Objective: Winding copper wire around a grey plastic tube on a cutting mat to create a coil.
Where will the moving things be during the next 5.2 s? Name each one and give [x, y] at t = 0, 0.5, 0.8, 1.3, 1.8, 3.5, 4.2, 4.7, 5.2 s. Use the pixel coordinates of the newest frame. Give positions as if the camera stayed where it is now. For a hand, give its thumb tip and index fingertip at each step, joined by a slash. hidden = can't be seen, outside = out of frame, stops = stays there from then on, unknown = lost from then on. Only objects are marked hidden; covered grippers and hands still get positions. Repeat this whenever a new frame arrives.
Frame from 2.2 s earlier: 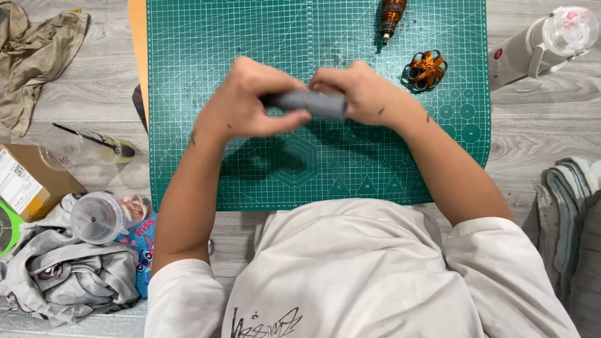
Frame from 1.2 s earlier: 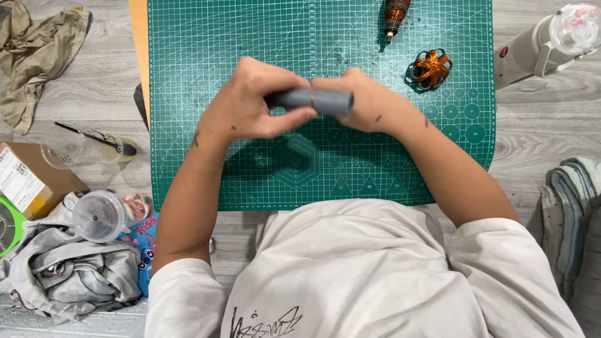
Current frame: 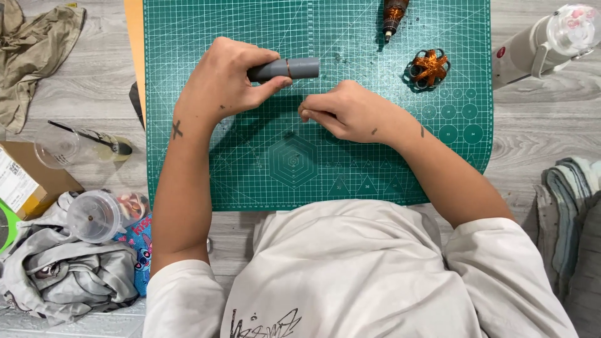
grey plastic tube: [278, 69] [297, 93] [281, 77] [261, 44] [260, 76] [194, 1] outside outside [211, 5]
thin copper wire: [287, 68] [314, 92] [303, 76] [303, 42] hidden hidden hidden hidden hidden
left hand: [287, 80]/[277, 71] [304, 106]/[289, 99] [288, 90]/[283, 72] [261, 60]/[271, 10] [256, 38]/[265, 49] outside outside outside [243, 12]/[243, 36]
right hand: [308, 114]/[305, 120] [330, 64]/[324, 71] [329, 64]/[321, 72] [333, 65]/[322, 71] outside/[411, 11] [304, 97]/[287, 98] [315, 77]/[294, 54] [331, 67]/[318, 74] [336, 48]/[335, 3]

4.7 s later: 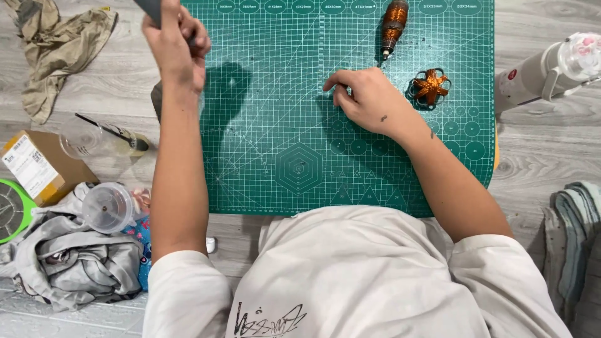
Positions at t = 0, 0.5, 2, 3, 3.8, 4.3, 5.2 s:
grey plastic tube: [155, 11] [232, 28] [312, 87] [317, 103] [285, 60] [294, 95] [306, 100]
thin copper wire: hidden hidden [325, 83] [324, 102] [305, 86] [317, 76] [314, 95]
left hand: outside/[179, 16] [260, 35]/[259, 56] [318, 106]/[316, 76] [325, 113]/[312, 96] [292, 71]/[290, 54] [292, 104]/[298, 106] [317, 114]/[305, 108]
right hand: [339, 86]/[327, 92] [344, 71]/[345, 30] [334, 76]/[326, 77] [328, 100]/[317, 96] [321, 97]/[310, 95] [332, 77]/[321, 70] [340, 87]/[317, 80]

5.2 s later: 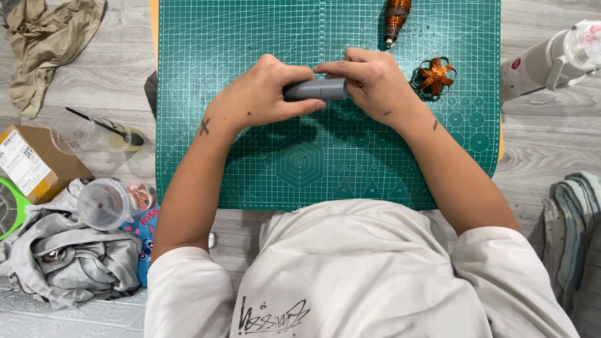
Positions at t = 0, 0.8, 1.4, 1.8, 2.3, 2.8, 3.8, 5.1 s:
grey plastic tube: [309, 90] [297, 77] [308, 84] [309, 76] [300, 48] [299, 48] [300, 50] [309, 74]
thin copper wire: [316, 84] [313, 82] [313, 89] [315, 84] [319, 68] [313, 58] [306, 48] [319, 72]
left hand: [321, 105]/[308, 98] [307, 89]/[279, 83] [315, 95]/[290, 87] [316, 90]/[310, 66] [310, 62]/[301, 53] [307, 54]/[309, 34] [311, 56]/[313, 36] [325, 86]/[318, 64]
right hand: [343, 75]/[320, 68] [327, 92]/[322, 87] [329, 92]/[321, 88] [327, 92]/[320, 90] [338, 79]/[331, 75] [335, 75]/[332, 72] [336, 72]/[333, 66] [334, 81]/[314, 67]

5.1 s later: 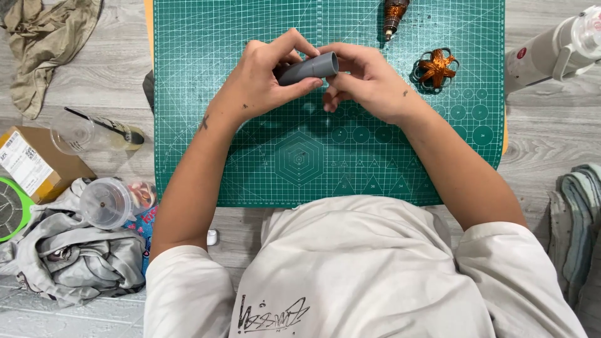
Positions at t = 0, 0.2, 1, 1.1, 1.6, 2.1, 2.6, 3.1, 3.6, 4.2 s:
grey plastic tube: [303, 69] [305, 67] [307, 66] [306, 65] [293, 58] [293, 65] [303, 89] [303, 81] [295, 70] [308, 94]
thin copper wire: [314, 68] [311, 65] [317, 64] [317, 63] [299, 57] [301, 64] [310, 88] [312, 80] [304, 68] [312, 93]
left hand: [320, 82]/[312, 60] [319, 77]/[311, 57] [322, 75]/[316, 58] [322, 74]/[316, 58] [305, 68]/[303, 47] [301, 75]/[299, 59] [312, 97]/[299, 79] [314, 94]/[313, 74] [305, 81]/[298, 65] [315, 104]/[310, 81]
right hand: [329, 76]/[309, 62] [321, 75]/[309, 70] [315, 75]/[313, 67] [315, 75]/[314, 69] [318, 84]/[318, 80] [322, 84]/[316, 81] [331, 81]/[325, 84] [335, 99]/[316, 100] [334, 95]/[323, 94] [345, 81]/[330, 86]

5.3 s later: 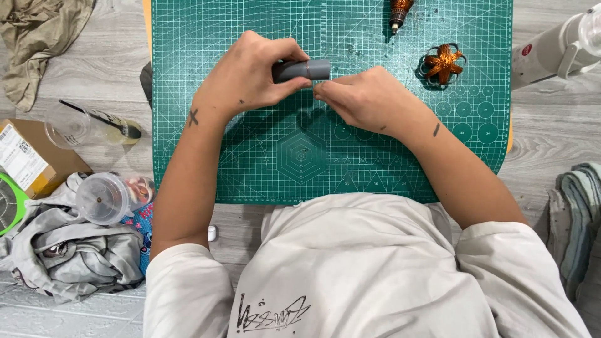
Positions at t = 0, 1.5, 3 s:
grey plastic tube: [296, 70] [289, 56] [300, 71]
thin copper wire: [308, 69] [300, 53] [313, 70]
left hand: [304, 83]/[303, 64] [303, 67]/[302, 48] [317, 83]/[322, 63]
right hand: [322, 98]/[327, 96] [322, 102]/[320, 97] outside/[441, 8]

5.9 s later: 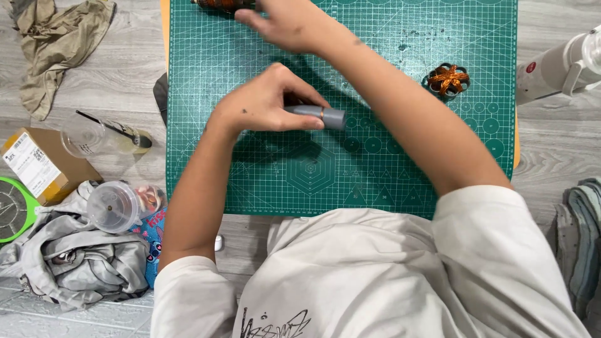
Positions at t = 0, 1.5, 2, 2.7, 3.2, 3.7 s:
grey plastic tube: [310, 115] [323, 46] [313, 45] [321, 80] [334, 87] [303, 51]
thin copper wire: [322, 114] [330, 40] [321, 40] [336, 78] [341, 85] [313, 47]
copper-wound spindle spool: [224, 4] [239, 12] [239, 12] [239, 12] [239, 12] hidden
left hand: [320, 124]/[328, 111] [338, 52]/[334, 35] [329, 52]/[326, 34] [336, 88]/[335, 87] [345, 101]/[351, 72] [320, 60]/[308, 46]
right hand: [245, 12]/[250, 19] [332, 80]/[338, 58] [335, 77]/[340, 76] [346, 72]/[340, 68] [364, 75]/[354, 73] [339, 87]/[336, 83]

